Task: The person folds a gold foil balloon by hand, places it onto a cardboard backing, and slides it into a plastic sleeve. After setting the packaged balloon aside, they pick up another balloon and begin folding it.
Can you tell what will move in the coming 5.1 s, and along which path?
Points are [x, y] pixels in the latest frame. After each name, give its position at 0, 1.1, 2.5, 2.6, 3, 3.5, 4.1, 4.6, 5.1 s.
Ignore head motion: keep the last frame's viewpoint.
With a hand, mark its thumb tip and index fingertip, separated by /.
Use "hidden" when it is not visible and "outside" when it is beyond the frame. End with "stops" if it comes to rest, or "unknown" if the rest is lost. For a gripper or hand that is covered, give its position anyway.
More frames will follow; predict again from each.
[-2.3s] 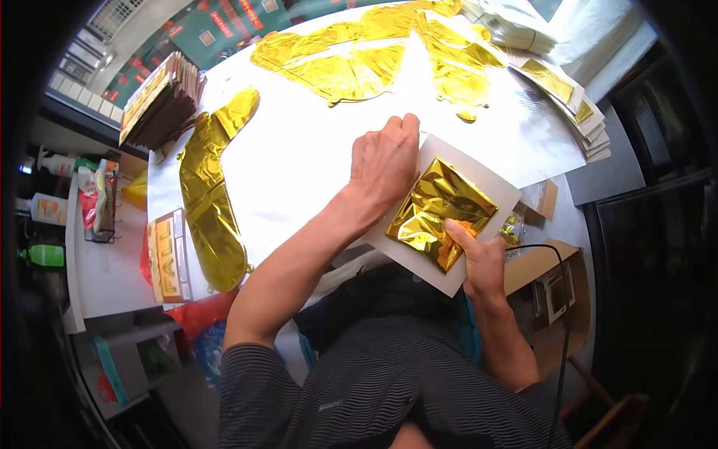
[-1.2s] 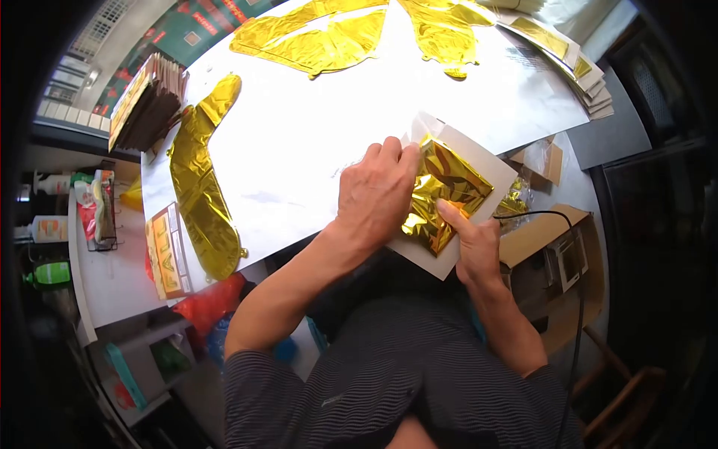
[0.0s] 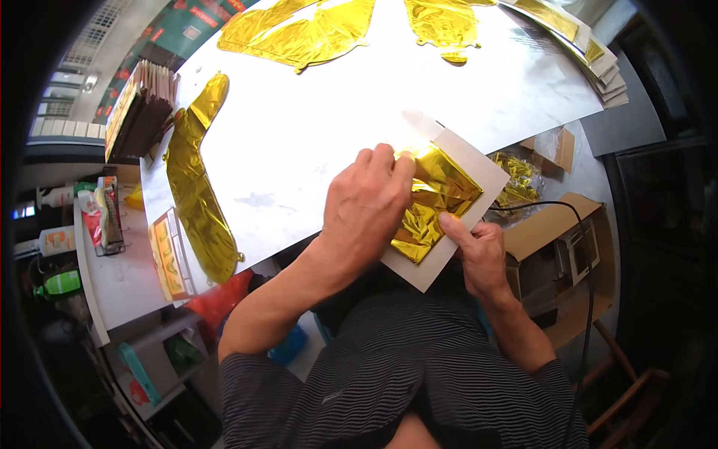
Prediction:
folded gold foil balloon on cardboard backing: [431, 202] [412, 190] [400, 195] [399, 194] [407, 184] [394, 189] [390, 190] stops
clear plastic sleeve: [398, 174] [389, 167] [383, 177] [382, 176] [389, 166] [379, 173] stops
left hand: [398, 188]/[400, 175] [394, 192]/[398, 166] [394, 181]/[404, 139] [397, 184]/[407, 142] [380, 191]/[384, 159] [394, 180]/[398, 145] [396, 174]/[403, 137] [398, 182]/[407, 144] [399, 187]/[413, 150]
right hand: [445, 215]/[434, 223] [429, 216]/[422, 229] [429, 223]/[424, 229] [428, 222]/[423, 228] [436, 211]/[431, 223] [423, 219]/[419, 228] [419, 221]/[416, 231] stops

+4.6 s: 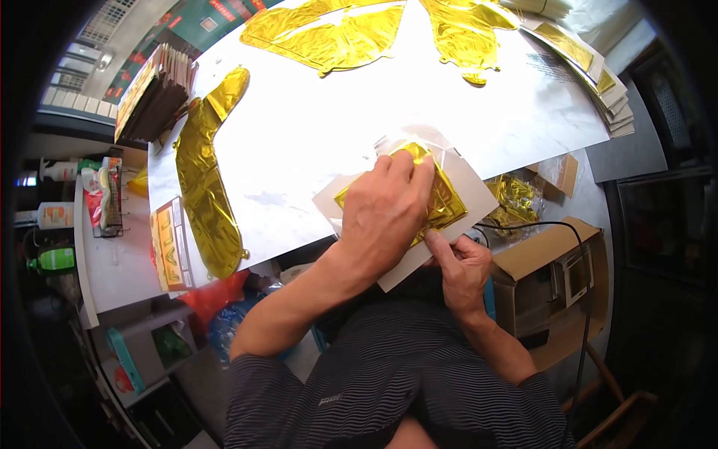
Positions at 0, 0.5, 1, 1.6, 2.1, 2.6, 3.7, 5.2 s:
folded gold foil balloon on cardboard backing: [406, 203] [402, 202] [398, 206] [413, 197] [410, 194] [409, 184] [387, 184] [386, 193]
clear plastic sleeve: [395, 186] [393, 187] [392, 191] [407, 182] [400, 184] [400, 176] [384, 177] [384, 189]
left hand: [414, 195]/[426, 159] [414, 200]/[432, 165] [409, 185]/[422, 153] [409, 200]/[410, 185] [406, 206]/[410, 190] [407, 212]/[410, 201] [415, 253]/[428, 226] [372, 250]/[378, 250]
right hand: [430, 234]/[425, 242] [427, 237]/[421, 243] [420, 240]/[416, 242] [432, 234]/[426, 241] [435, 231]/[430, 239] [440, 221]/[433, 235] [436, 217]/[427, 203] [429, 229]/[419, 229]

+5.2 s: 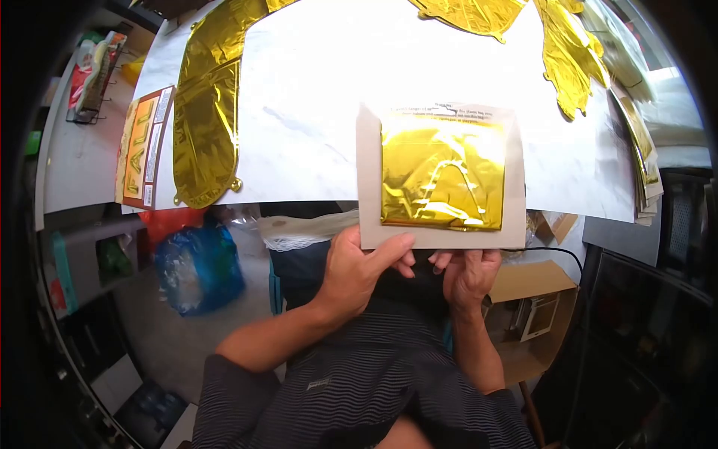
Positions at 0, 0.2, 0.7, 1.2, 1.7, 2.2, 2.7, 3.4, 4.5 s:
folded gold foil balloon on cardboard backing: [442, 176] [428, 185] [411, 191] [403, 193] [405, 189] [417, 183] [413, 185] [420, 180] [420, 210]
clear plastic sleeve: [442, 171] [428, 180] [411, 186] [403, 189] [405, 187] [417, 181] [413, 183] [420, 178] [420, 208]
left hand: [407, 236]/[410, 238] [388, 243]/[391, 247] [406, 267]/[420, 262] [424, 257]/[438, 258] [426, 248]/[434, 253] [435, 244]/[442, 249] [427, 240]/[431, 239] [396, 238]/[405, 229] [390, 266]/[401, 255]
right hand: [470, 235]/[456, 228] [466, 239]/[455, 229] [436, 246]/[438, 236] [433, 253]/[436, 245] [439, 255]/[432, 253] [445, 253]/[437, 249] [445, 245]/[437, 239] [450, 243]/[437, 236] [420, 280]/[415, 264]

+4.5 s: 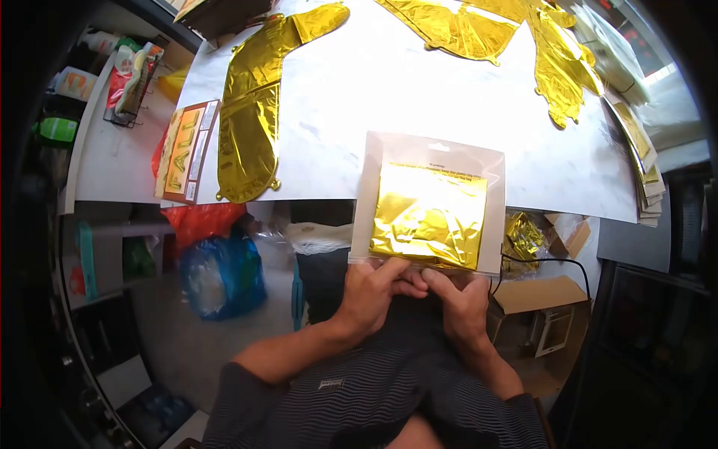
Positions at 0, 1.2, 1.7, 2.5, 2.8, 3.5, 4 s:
folded gold foil balloon on cardboard backing: [430, 210] [441, 199] [442, 190] [442, 185] [443, 186] [448, 180] [442, 177]
clear plastic sleeve: [430, 208] [441, 194] [440, 186] [440, 180] [442, 181] [447, 176] [441, 173]
left hand: [404, 257]/[414, 249] [426, 118]/[419, 115] [408, 93]/[411, 119] [422, 98]/[429, 115] [431, 101]/[425, 116] [433, 115]/[437, 119] [433, 98]/[428, 104]
right hand: [430, 270]/[426, 258] [464, 255]/[453, 253] [477, 234]/[468, 236] [476, 237]/[472, 240] [474, 239]/[472, 241] [475, 232]/[471, 233] [471, 230]/[462, 227]

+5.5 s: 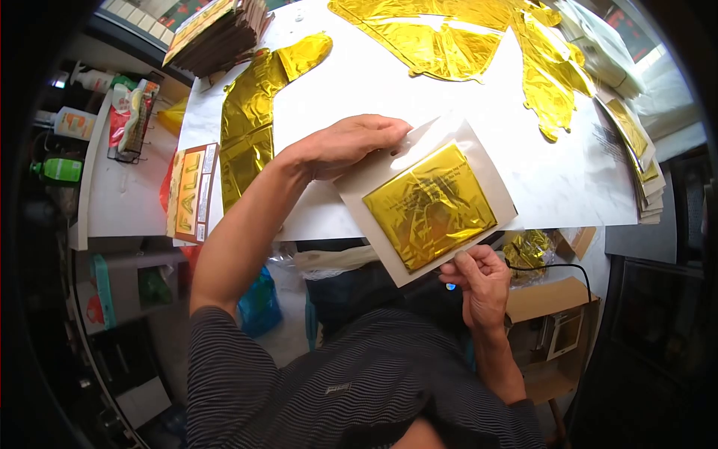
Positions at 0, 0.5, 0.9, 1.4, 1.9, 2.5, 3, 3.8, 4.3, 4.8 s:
folded gold foil balloon on cardboard backing: [429, 204] [398, 160] [387, 146] [388, 148] stops
clear plastic sleeve: [427, 201] [398, 157] [388, 143] [388, 146] stops
thin clear plastic straw: hidden hidden hidden hidden hidden [369, 35] [458, 219] [430, 196] [423, 190] hidden
left hand: [409, 127]/[414, 142] [388, 100]/[381, 106] [381, 186]/[380, 148] [357, 192]/[350, 176] [357, 192]/[350, 177] [294, 172]/[301, 154] [390, 131]/[411, 105] [399, 150]/[408, 123] [400, 150]/[409, 124] [424, 185]/[447, 141]
right hand: [460, 253]/[458, 251] [428, 245]/[419, 252] [471, 138]/[460, 140] [284, 35]/[292, 33] [284, 36]/[298, 27] [383, 48]/[394, 49] [493, 228]/[496, 223] [469, 203]/[477, 191] [466, 184]/[475, 183] [482, 196]/[479, 190]

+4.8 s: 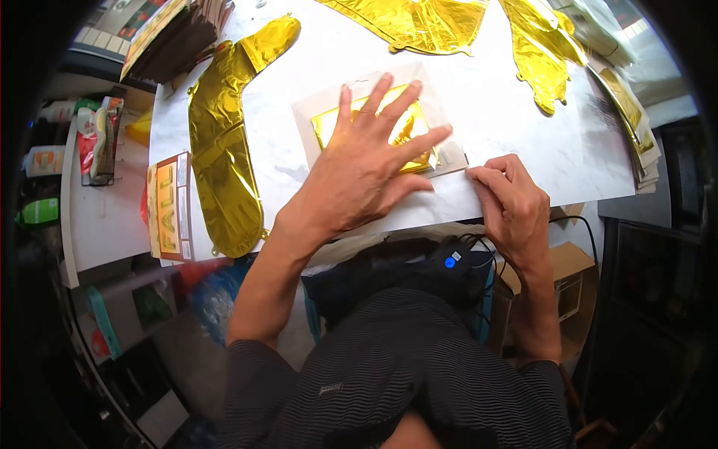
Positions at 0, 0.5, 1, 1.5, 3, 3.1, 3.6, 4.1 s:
folded gold foil balloon on cardboard backing: [379, 137] [379, 137] [379, 137] [379, 137] [381, 141] [385, 141] [388, 161] [390, 169]
clear plastic sleeve: [379, 135] [379, 135] [379, 135] [379, 135] [381, 141] [385, 141] [388, 161] [390, 169]
left hand: [420, 174]/[442, 125] [432, 199]/[446, 145] [433, 197]/[445, 145] [434, 198]/[446, 144] [368, 237]/[371, 200] [367, 237]/[371, 202] [367, 233]/[368, 221] [362, 222]/[364, 217]
right hand: [482, 180]/[479, 175] [498, 190]/[483, 185] [483, 200]/[483, 198] [466, 184]/[478, 182] [481, 222]/[489, 211] [484, 219]/[493, 210] [473, 233]/[491, 202] [467, 210]/[472, 209]

